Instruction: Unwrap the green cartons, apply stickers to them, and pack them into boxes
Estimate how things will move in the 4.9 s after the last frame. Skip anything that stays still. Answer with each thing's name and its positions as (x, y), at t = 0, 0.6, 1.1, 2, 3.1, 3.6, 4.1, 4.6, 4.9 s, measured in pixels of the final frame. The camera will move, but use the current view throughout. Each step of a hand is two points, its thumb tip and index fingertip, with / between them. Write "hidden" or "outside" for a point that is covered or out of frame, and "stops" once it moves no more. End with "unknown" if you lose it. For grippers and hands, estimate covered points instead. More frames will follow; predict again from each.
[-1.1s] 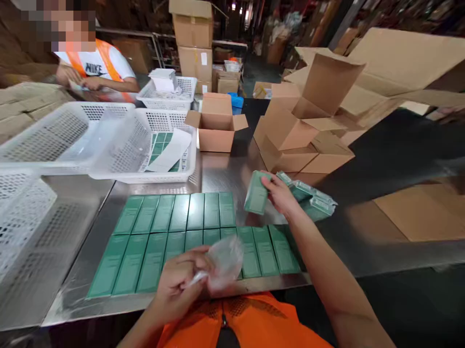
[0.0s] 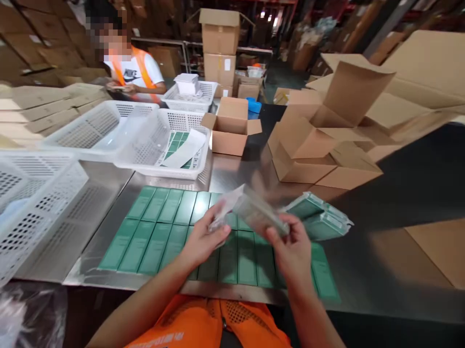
green carton: (260, 215) (253, 245) (247, 256) (241, 252) (260, 213) stops
green carton: (304, 207) (304, 207) (304, 207) (304, 207) (304, 207) (305, 209) (247, 229) (254, 249) (259, 255)
crumpled clear plastic wrap: (218, 224) (232, 259) (229, 284) (215, 272) (224, 293) (209, 299) (216, 236) (231, 260) (230, 276)
left hand: (228, 223)/(227, 205) (240, 255)/(249, 254) (239, 290)/(232, 293) (221, 260)/(224, 263) (216, 296)/(216, 300) (225, 330)/(228, 320) (229, 229)/(224, 204) (242, 251)/(252, 248) (251, 273)/(236, 272)
right hand: (270, 226)/(274, 220) (264, 260)/(255, 263) (254, 259)/(257, 265) (242, 269)/(254, 263) (257, 203)/(262, 198) (301, 200)/(314, 186) (259, 243)/(267, 231) (261, 256)/(257, 259) (266, 264)/(264, 268)

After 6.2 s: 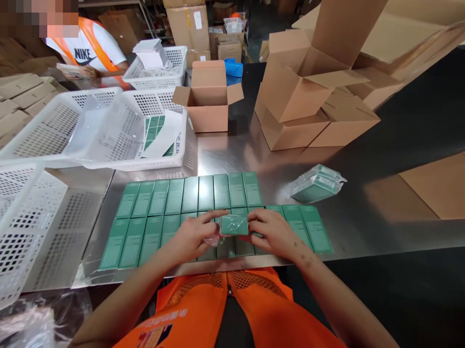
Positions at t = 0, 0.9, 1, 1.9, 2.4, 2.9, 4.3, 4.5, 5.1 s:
green carton: (234, 225) (266, 186) (266, 186) (269, 187) stops
green carton: (318, 186) (318, 186) (318, 186) (281, 209) (239, 233) (243, 257) (236, 229) (260, 219) (300, 168)
crumpled clear plastic wrap: (211, 241) (213, 271) (221, 273) (213, 228) (210, 253) (221, 268) hidden (238, 251) (228, 275)
left hand: (212, 232)/(217, 238) (221, 284)/(222, 277) (219, 308)/(203, 293) (230, 225)/(229, 202) (232, 243)/(237, 239) (236, 262)/(223, 256) (214, 236)/(220, 236) (227, 249)/(225, 253) (224, 275)/(218, 282)
right hand: (242, 232)/(245, 233) (264, 175)/(269, 167) (262, 180)/(265, 171) (292, 221)/(317, 212) (247, 241)/(241, 242) (260, 282)/(257, 264) (237, 253)/(247, 229) (279, 211)/(274, 197) (298, 154)/(290, 157)

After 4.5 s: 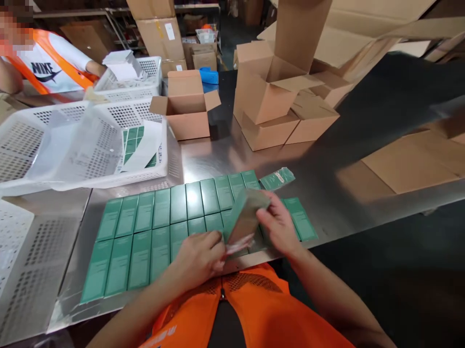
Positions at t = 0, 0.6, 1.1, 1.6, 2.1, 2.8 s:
green carton: (246, 217) (279, 164) (270, 186) stops
green carton: (277, 179) (277, 179) (275, 152) (242, 144) (202, 225) (229, 245)
crumpled clear plastic wrap: (231, 251) (222, 277) (205, 272) (194, 254) (208, 236) hidden
left hand: (219, 251)/(218, 255) (218, 278)/(213, 286) (211, 261)/(197, 276) (203, 216)/(213, 213) (216, 218)/(214, 198) (217, 263)/(217, 272)
right hand: (263, 206)/(258, 194) (277, 151)/(271, 154) (269, 156)/(272, 147) (250, 167)/(245, 160) (232, 223)/(226, 207) (232, 244)/(240, 243)

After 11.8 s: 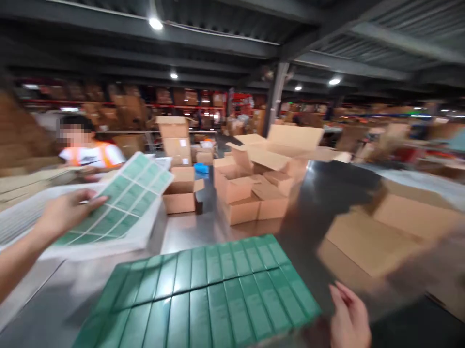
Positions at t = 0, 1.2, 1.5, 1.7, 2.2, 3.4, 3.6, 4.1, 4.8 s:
green sticker: hidden hidden hidden hidden hidden outside outside (57, 347) outside
right hand: (327, 281)/(327, 279) outside outside outside outside/(77, 332) (65, 334)/(75, 322) (60, 341)/(65, 346) (69, 337)/(79, 318) outside

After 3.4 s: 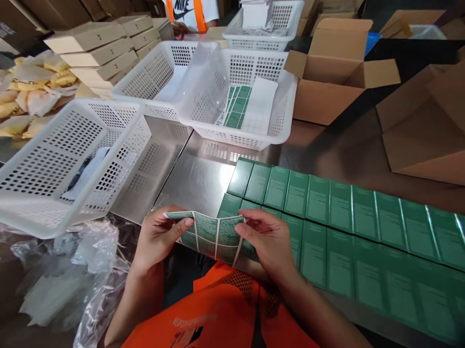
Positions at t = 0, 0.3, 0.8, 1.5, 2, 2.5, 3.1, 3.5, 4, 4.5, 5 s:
sheet of green stickers: (207, 235) (206, 233) (204, 232) (184, 230) (187, 288) (193, 288) (199, 286) (201, 285) (194, 280) (213, 242) (223, 239)
green sticker: (230, 231) (227, 235) (227, 226) (205, 287) (225, 220) (223, 221) (222, 221) (222, 220) (224, 222) stops
left hand: (194, 219)/(191, 221) (194, 216)/(191, 217) (190, 220)/(188, 220) (172, 205)/(170, 204) (211, 231)/(211, 240) (214, 233)/(204, 248) (215, 232)/(202, 243) (214, 233)/(203, 242) (205, 228)/(192, 246) (179, 196)/(185, 220) (215, 232)/(211, 227)
right hand: (234, 223)/(236, 213) (231, 226)/(234, 232) (231, 221)/(234, 207) (231, 294)/(226, 297) (233, 206)/(237, 206) (231, 208)/(231, 210) (232, 208)/(231, 210) (231, 208)/(231, 211) (229, 216)/(234, 200) (216, 275)/(226, 228) (236, 232)/(241, 214)

